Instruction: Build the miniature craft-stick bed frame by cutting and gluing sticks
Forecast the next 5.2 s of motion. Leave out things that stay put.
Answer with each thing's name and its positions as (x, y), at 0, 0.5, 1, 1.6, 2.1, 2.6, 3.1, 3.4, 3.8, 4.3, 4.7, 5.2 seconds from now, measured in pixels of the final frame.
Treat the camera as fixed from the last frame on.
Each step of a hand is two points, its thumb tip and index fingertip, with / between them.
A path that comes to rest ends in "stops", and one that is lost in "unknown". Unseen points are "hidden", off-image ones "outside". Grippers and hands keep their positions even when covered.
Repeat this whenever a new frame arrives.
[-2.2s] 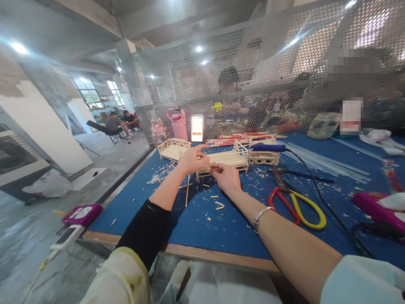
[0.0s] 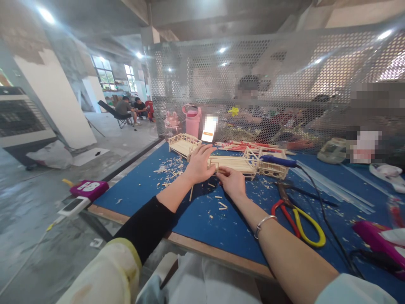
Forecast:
short wooden stick: (216, 167) (217, 168) (254, 161) (354, 144) (224, 163) (225, 163) (224, 163) (225, 164) (223, 164) stops
left hand: (213, 165)/(216, 149) (212, 157)/(215, 149) (213, 164)/(203, 146) (216, 152)/(206, 152) (212, 153)/(207, 149) (203, 158)/(199, 155) (207, 160)/(213, 165) (208, 165)/(215, 175) (211, 179)/(216, 189) (167, 175)/(173, 153) (217, 146)/(216, 142) (216, 146)/(218, 145)
right hand: (217, 173)/(214, 169) (216, 173)/(215, 169) (244, 159)/(243, 157) (329, 142)/(335, 147) (223, 169)/(224, 157) (224, 168)/(224, 157) (224, 171)/(223, 158) (224, 171)/(224, 160) (223, 171)/(223, 159) (223, 171)/(222, 160) (221, 168)/(220, 162) (221, 170)/(219, 163)

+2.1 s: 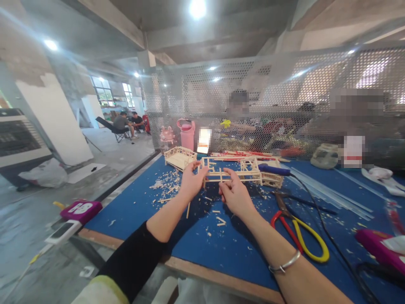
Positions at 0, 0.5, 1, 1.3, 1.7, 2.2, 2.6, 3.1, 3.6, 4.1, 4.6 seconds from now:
left hand: (208, 167)/(203, 163) (200, 172)/(195, 169) (203, 174)/(209, 179) (204, 180)/(212, 189) (209, 194)/(213, 205) (163, 192)/(169, 169) (212, 159)/(212, 156) (211, 160)/(214, 159) (214, 168)/(212, 158) (208, 157)/(211, 156) (220, 164)/(221, 161)
right hand: (220, 183)/(220, 170) (221, 182)/(220, 170) (221, 184)/(219, 171) (221, 185)/(220, 173) (220, 184)/(219, 173) (220, 185)/(219, 173) (218, 182)/(216, 176) (218, 184)/(216, 176) (218, 184)/(215, 176) stops

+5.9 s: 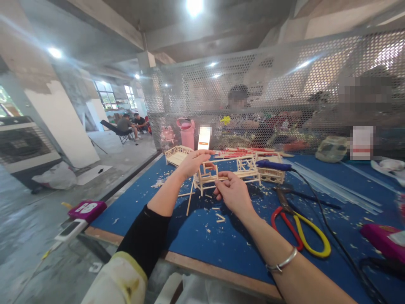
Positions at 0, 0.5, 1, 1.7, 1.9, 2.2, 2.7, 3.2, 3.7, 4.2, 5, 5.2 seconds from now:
long craft-stick bed frame: (228, 171) (228, 178) (230, 179) stops
short wooden stick: (216, 173) (234, 165) (227, 182) (217, 180) (215, 181) (216, 181) stops
left hand: (210, 156)/(216, 154) (205, 164)/(209, 169) (203, 167)/(203, 166) (207, 171)/(211, 163) (211, 168)/(215, 160) (212, 177)/(219, 169) (211, 172)/(217, 164) (216, 173)/(217, 162) (209, 167)/(216, 161) (216, 177)/(217, 162) (209, 169)/(217, 162) (210, 169)/(215, 160)
right hand: (215, 179)/(216, 178) (231, 167)/(232, 170) (225, 186)/(223, 186) (213, 183)/(212, 183) (214, 184)/(212, 187) stops

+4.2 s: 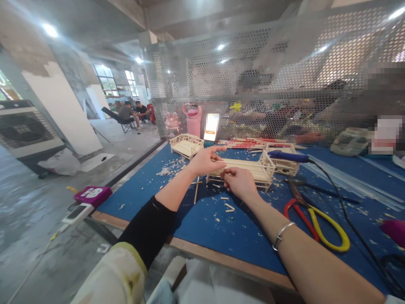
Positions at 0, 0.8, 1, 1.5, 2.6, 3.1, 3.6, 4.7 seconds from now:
short wooden stick: (223, 169) (223, 167) (223, 166) (232, 179) (226, 198) (231, 204) (224, 196) (233, 248)
scissors with red and yellow handles: (309, 215) (309, 215) (309, 215) (309, 215) (325, 249) (268, 237) (316, 242) (333, 243)
left hand: (225, 166)/(226, 150) (218, 157)/(226, 150) (218, 157)/(224, 148) (239, 187)/(237, 181) (232, 203)/(232, 211) (232, 213)/(231, 228) (225, 203)/(231, 210) (235, 221)/(248, 248)
right hand: (220, 173)/(219, 178) (220, 171)/(219, 176) (219, 172)/(220, 176) (224, 180)/(231, 187) (334, 280)/(289, 230) (276, 248)/(247, 232) (302, 250)/(281, 221) (233, 261)/(215, 244)

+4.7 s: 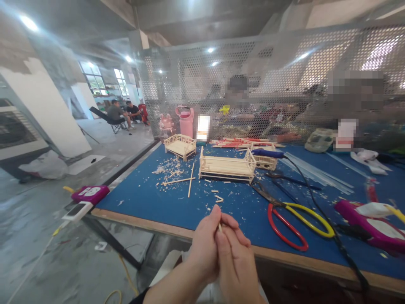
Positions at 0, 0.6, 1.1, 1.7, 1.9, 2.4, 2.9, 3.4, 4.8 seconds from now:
short wooden stick: (220, 226) (237, 222) (212, 193) (226, 190) (224, 190) (215, 185) (225, 189) (223, 186) (217, 190)
dark blue-handled pliers: (290, 181) (290, 181) (287, 181) (266, 196) (261, 207) (251, 207) (244, 207) (241, 203) (274, 182)
left hand: (221, 205)/(231, 225) (229, 216)/(220, 234) (212, 196)/(213, 213) (226, 192)/(232, 207) (226, 195)/(228, 210) (213, 190)/(215, 208) (222, 196)/(221, 213) (219, 191)/(216, 208) (220, 184)/(220, 190)
right hand: (220, 236)/(206, 227) (242, 206)/(254, 227) (293, 189)/(288, 196) (268, 228)/(275, 225) (253, 238)/(239, 202) (267, 231)/(238, 201) (257, 226)/(228, 210) (249, 220)/(233, 207) (271, 182)/(284, 183)

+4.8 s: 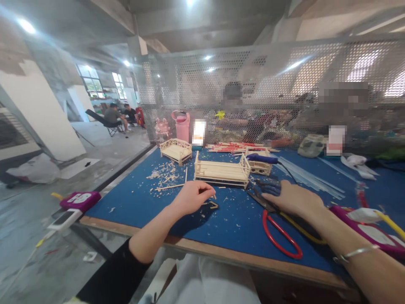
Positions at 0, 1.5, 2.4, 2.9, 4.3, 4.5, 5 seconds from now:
short wooden stick: (212, 197) (209, 167) hidden hidden (209, 167) stops
left hand: (215, 191)/(215, 197) (206, 163)/(211, 151) (211, 167)/(215, 156) (211, 167)/(215, 156) (207, 165)/(213, 155) (210, 167)/(213, 155) (210, 167)/(214, 155)
right hand: (266, 188)/(279, 189) (210, 168)/(209, 171) (260, 192)/(272, 196) (243, 179)/(247, 187) (207, 169)/(207, 174) (207, 170)/(208, 176) (213, 174)/(210, 173)

